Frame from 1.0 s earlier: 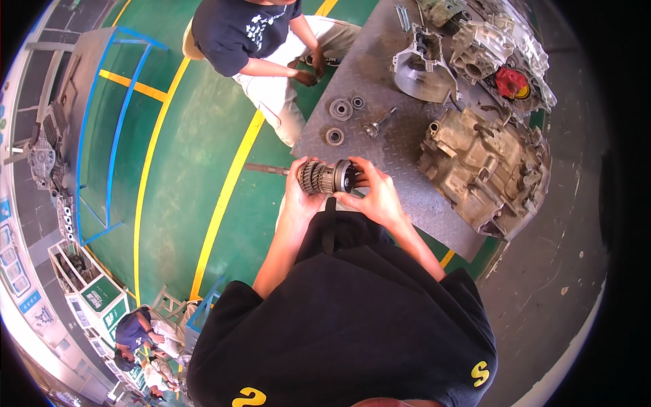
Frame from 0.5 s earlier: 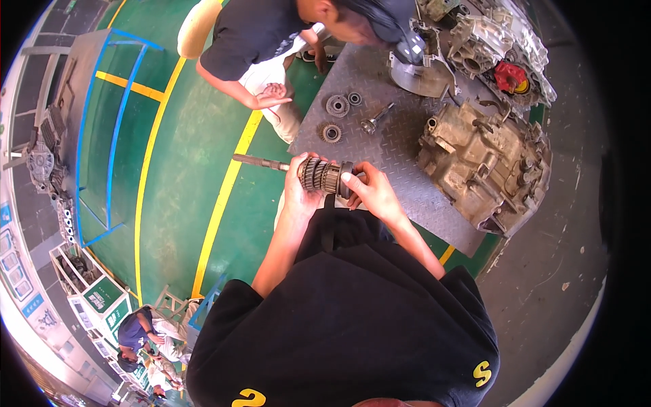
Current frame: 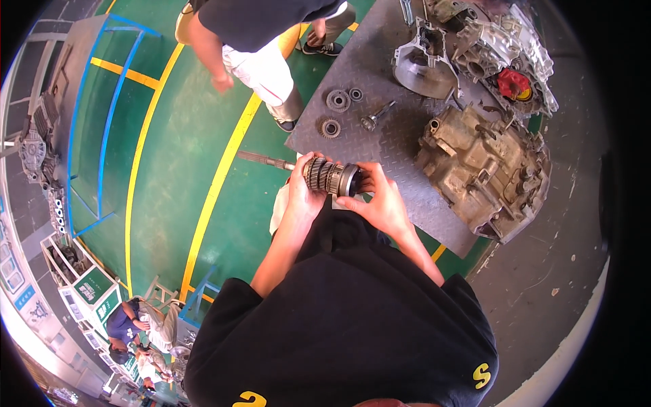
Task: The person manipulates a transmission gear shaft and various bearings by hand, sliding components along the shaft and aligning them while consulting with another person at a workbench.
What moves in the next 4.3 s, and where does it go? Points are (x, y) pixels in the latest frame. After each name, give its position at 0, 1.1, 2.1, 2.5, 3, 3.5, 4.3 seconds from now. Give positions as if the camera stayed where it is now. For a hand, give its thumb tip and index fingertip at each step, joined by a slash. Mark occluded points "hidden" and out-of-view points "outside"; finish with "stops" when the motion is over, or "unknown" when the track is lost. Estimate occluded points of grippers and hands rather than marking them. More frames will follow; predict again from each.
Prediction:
transmission gear shaft assembly: (323, 176) (324, 172) (312, 86) (319, 97) (348, 63) (332, 45) (287, 22)
left hand: (309, 153)/(319, 157) (316, 145)/(325, 150) (334, 75)/(331, 84) (341, 90)/(337, 99) (364, 67)/(358, 72) (351, 42)/(343, 49) (305, 23)/(299, 28)
right hand: (343, 200)/(360, 170) (357, 198)/(353, 181) (309, 109)/(322, 117) (289, 111)/(323, 129) (320, 59)/(342, 83) (313, 49)/(323, 65) (273, 24)/(277, 35)

